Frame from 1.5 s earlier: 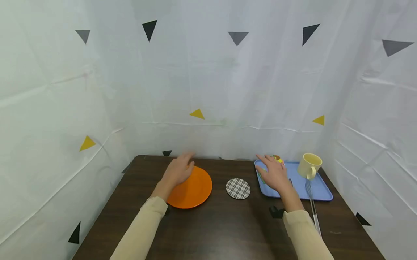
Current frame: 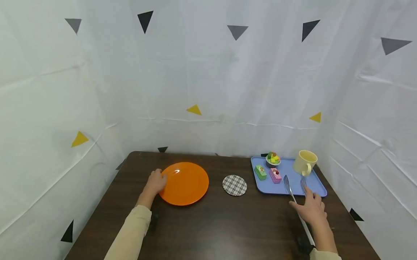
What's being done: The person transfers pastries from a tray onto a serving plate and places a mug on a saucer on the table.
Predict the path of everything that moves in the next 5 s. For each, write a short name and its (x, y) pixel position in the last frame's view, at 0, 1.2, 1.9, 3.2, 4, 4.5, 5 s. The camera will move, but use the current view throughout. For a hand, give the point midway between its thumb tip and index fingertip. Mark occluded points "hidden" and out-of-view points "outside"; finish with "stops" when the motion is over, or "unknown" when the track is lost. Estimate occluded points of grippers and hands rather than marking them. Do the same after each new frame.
metal serving tongs: (300, 211) (303, 206) (297, 199) (282, 195) (283, 193) (286, 191) (277, 184)
pink cake slice: (275, 176) (275, 176) (275, 176) (275, 176) (274, 173) (276, 171) (266, 164)
right hand: (296, 191) (301, 208) (297, 201) (288, 199) (290, 199) (293, 196) (286, 190)

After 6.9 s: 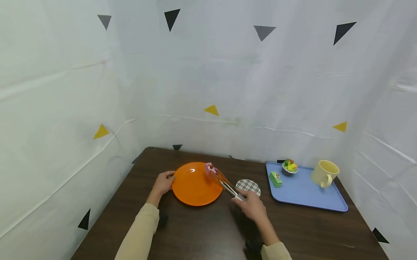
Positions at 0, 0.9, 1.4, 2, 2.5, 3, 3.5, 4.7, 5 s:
metal serving tongs: (231, 188) (227, 188) (227, 188) (227, 189) (232, 189) (247, 192) (261, 195) (291, 196) (291, 197)
right hand: (234, 190) (230, 189) (229, 190) (231, 189) (236, 191) (250, 193) (262, 194) (293, 198) (293, 200)

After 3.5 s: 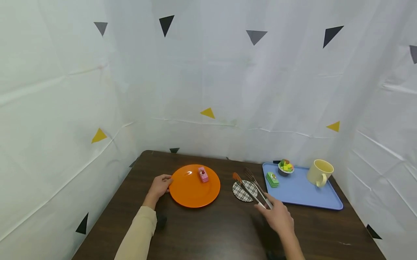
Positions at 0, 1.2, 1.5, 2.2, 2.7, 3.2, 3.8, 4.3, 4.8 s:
metal serving tongs: (257, 195) (287, 196) (287, 196) (285, 198) (286, 198) (286, 198) (282, 192) (268, 187) (254, 188)
green cake slice: (272, 180) (272, 180) (272, 180) (272, 180) (272, 179) (271, 178) (267, 171) (253, 167) (238, 167)
right hand: (258, 194) (289, 197) (289, 199) (287, 202) (288, 203) (289, 203) (285, 197) (272, 193) (257, 192)

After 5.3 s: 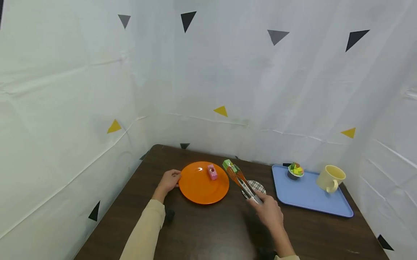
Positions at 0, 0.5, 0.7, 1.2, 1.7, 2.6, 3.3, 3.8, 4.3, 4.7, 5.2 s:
metal serving tongs: (246, 188) (232, 187) (227, 186) (221, 186) (218, 185) (218, 188) (226, 187) (240, 188) (258, 193) (274, 196) (291, 201)
green cake slice: (229, 166) (213, 164) (207, 166) (203, 168) (201, 171) stops
right hand: (249, 190) (235, 188) (229, 187) (224, 187) (222, 187) (221, 189) (229, 187) (243, 191) (261, 194) (275, 198) (291, 204)

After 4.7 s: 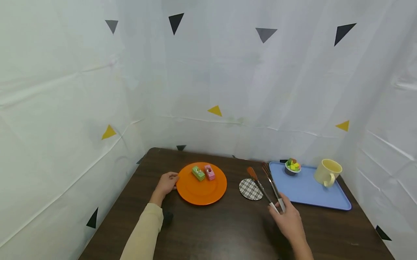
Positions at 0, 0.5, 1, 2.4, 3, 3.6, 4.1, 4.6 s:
metal serving tongs: (271, 194) (288, 198) (302, 197) (305, 190) (304, 184) stops
right hand: (272, 195) (288, 200) (301, 202) (305, 193) (305, 188) (302, 184) stops

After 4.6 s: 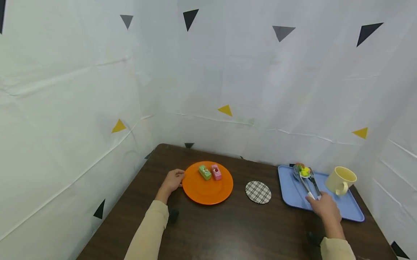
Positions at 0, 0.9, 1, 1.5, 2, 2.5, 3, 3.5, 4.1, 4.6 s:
metal serving tongs: (311, 188) (304, 183) (302, 183) (293, 179) (284, 177) (273, 178) (262, 178) (253, 179) (240, 184) (230, 193)
round fruit tart: (303, 171) (296, 166) (294, 165) (283, 160) (273, 157) (260, 158) (250, 158) (241, 159) (226, 166) (215, 176)
right hand: (311, 193) (305, 188) (303, 187) (293, 184) (284, 181) (273, 181) (263, 180) (255, 182) (244, 187) (234, 195)

